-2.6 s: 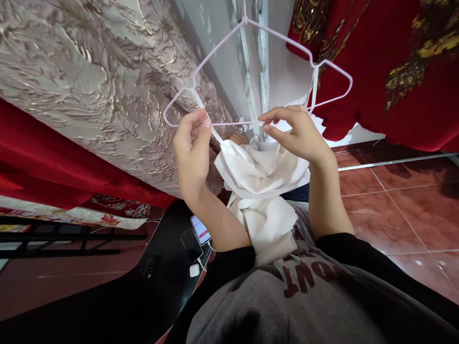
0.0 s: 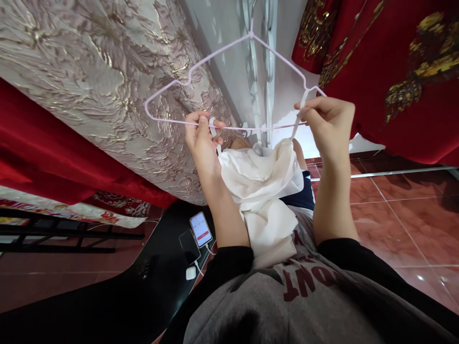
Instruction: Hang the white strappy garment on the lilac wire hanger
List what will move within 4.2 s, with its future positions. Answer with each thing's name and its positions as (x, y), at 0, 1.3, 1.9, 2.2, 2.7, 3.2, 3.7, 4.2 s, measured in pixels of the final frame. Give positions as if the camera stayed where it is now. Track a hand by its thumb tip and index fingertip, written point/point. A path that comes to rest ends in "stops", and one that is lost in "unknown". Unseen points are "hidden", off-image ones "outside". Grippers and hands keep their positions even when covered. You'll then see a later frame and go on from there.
lilac wire hanger: (247, 86) (255, 86) (262, 85) (265, 85) (262, 86) stops
white strappy garment: (263, 189) (265, 189) (262, 188) (265, 188) (269, 189) (272, 184) (269, 186) (266, 191)
left hand: (201, 110)/(206, 116) (203, 116)/(206, 117) (174, 118)/(146, 115) (200, 92)/(188, 74) (179, 122)/(185, 118) (183, 121)/(187, 121) (183, 121)/(188, 119) (179, 118)/(192, 117)
right hand: (299, 105)/(295, 113) (278, 114)/(278, 132) (293, 105)/(285, 124) (292, 106)/(286, 125) (288, 110)/(282, 123) (322, 86)/(319, 92) (321, 77)/(330, 83) (276, 124)/(271, 124)

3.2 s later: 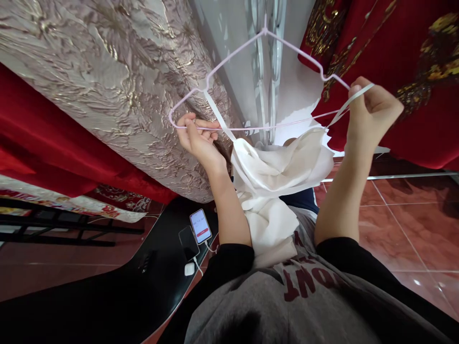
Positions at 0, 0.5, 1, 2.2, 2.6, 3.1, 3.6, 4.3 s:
lilac wire hanger: (264, 84) (265, 85) (265, 85) (267, 84) (268, 85) (254, 85) (254, 86) (260, 85)
white strappy garment: (274, 183) (271, 186) (267, 190) (267, 187) (261, 191) (262, 189) (264, 189) (268, 185)
left hand: (187, 118)/(191, 118) (186, 118)/(192, 116) (183, 114)/(196, 113) (157, 88)/(184, 77) (181, 122)/(182, 117) (205, 112)/(216, 124) (204, 106)/(214, 125) (210, 115)/(215, 128)
right hand: (329, 86)/(325, 92) (328, 77)/(337, 84) (281, 123)/(276, 123) (273, 135)/(265, 131) (270, 138)/(265, 132) (314, 110)/(312, 102) (312, 108)/(306, 106) (408, 78)/(418, 53)

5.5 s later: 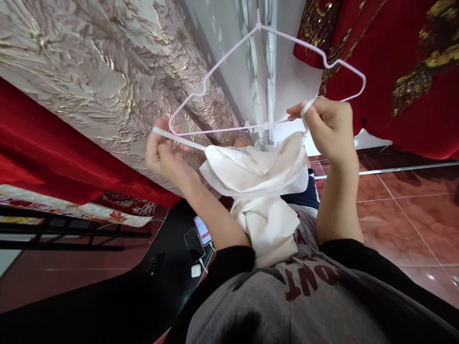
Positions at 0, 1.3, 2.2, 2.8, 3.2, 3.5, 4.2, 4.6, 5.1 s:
lilac wire hanger: (263, 81) (260, 82) (260, 81) (260, 84) (260, 84) (262, 83) (251, 82) (249, 83) (251, 80)
white strappy garment: (261, 186) (270, 186) (267, 187) stops
left hand: (171, 142)/(162, 122) (178, 121)/(191, 126) (182, 123)/(194, 126) (216, 130)/(222, 140) (140, 107)/(179, 99) (120, 106)/(149, 89) (193, 113)/(212, 116) (186, 112)/(208, 112) (189, 115)/(208, 113)
right hand: (301, 100)/(286, 119) (358, 80)/(348, 91) (322, 77)/(317, 49) (269, 130)/(264, 131) (271, 129)/(264, 133) (274, 131)/(266, 132) (315, 99)/(315, 91) (308, 99)/(310, 93) (310, 79)/(305, 68)

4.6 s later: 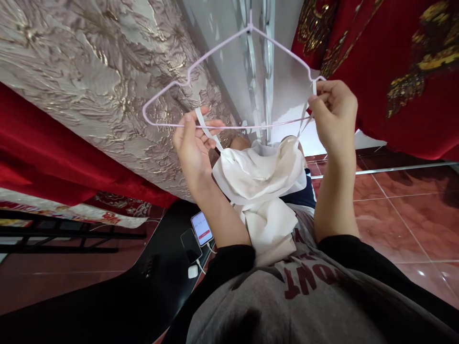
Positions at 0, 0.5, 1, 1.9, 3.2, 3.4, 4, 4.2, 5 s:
lilac wire hanger: (247, 82) (250, 80) (251, 79) (253, 82) (261, 82) (261, 81) (256, 80) (257, 79) (260, 78)
white strappy garment: (263, 189) (263, 187) (270, 182) (266, 190) (271, 189) (274, 188) (270, 185) (268, 185) (272, 183)
left hand: (184, 110)/(206, 111) (187, 113)/(206, 112) (188, 109)/(205, 113) (199, 116)/(213, 114) (163, 119)/(182, 125) (171, 120)/(190, 127) (162, 120)/(182, 127) (163, 117)/(183, 128) (168, 121)/(185, 126)
right hand: (306, 99)/(308, 94) (308, 79)/(303, 69) (337, 26)/(327, 6) (290, 106)/(274, 119) (289, 108)/(286, 128) (297, 101)/(292, 112) (332, 63)/(335, 67) (322, 80)/(315, 61) unknown

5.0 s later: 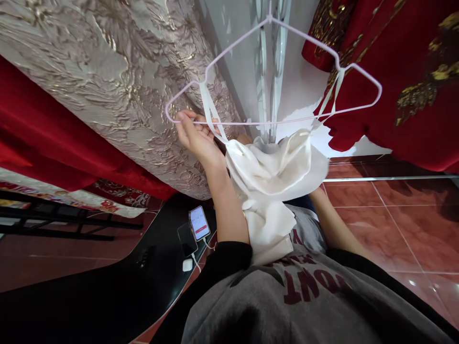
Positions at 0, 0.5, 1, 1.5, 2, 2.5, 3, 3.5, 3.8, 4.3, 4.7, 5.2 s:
left hand: (174, 113)/(191, 120) (170, 108)/(188, 117) (187, 109)/(203, 119) (184, 104)/(206, 116) (224, 119)/(234, 138) (179, 114)/(177, 109) (199, 107)/(212, 116) (198, 111)/(213, 117) (203, 113)/(215, 118) (182, 127)/(187, 114) (204, 89)/(204, 91) (187, 100)/(192, 105)

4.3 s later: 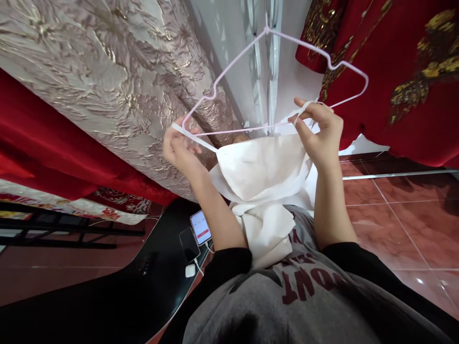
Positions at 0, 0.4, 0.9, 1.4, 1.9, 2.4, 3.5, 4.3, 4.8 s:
lilac wire hanger: (270, 84) (270, 84) (267, 83) (260, 85) (262, 85) (265, 87) (269, 82) (264, 83) (264, 84)
white strappy garment: (265, 187) (266, 187) (269, 188) (275, 185) (275, 186) (275, 187) (268, 184) (267, 189) (267, 190)
left hand: (180, 132)/(184, 119) (201, 94)/(201, 96) (184, 105)/(190, 110) (200, 115)/(205, 113) (206, 111)/(206, 115) (208, 114)/(207, 116) (168, 102)/(163, 95) (183, 117)/(192, 113) (194, 110)/(207, 121)
right hand: (292, 120)/(288, 108) (292, 121)/(289, 110) (287, 127)/(284, 118) (350, 95)/(356, 86) (341, 92)/(335, 98) (357, 71)/(359, 77) (277, 129)/(271, 130) (308, 111)/(308, 105) (320, 101)/(318, 104)

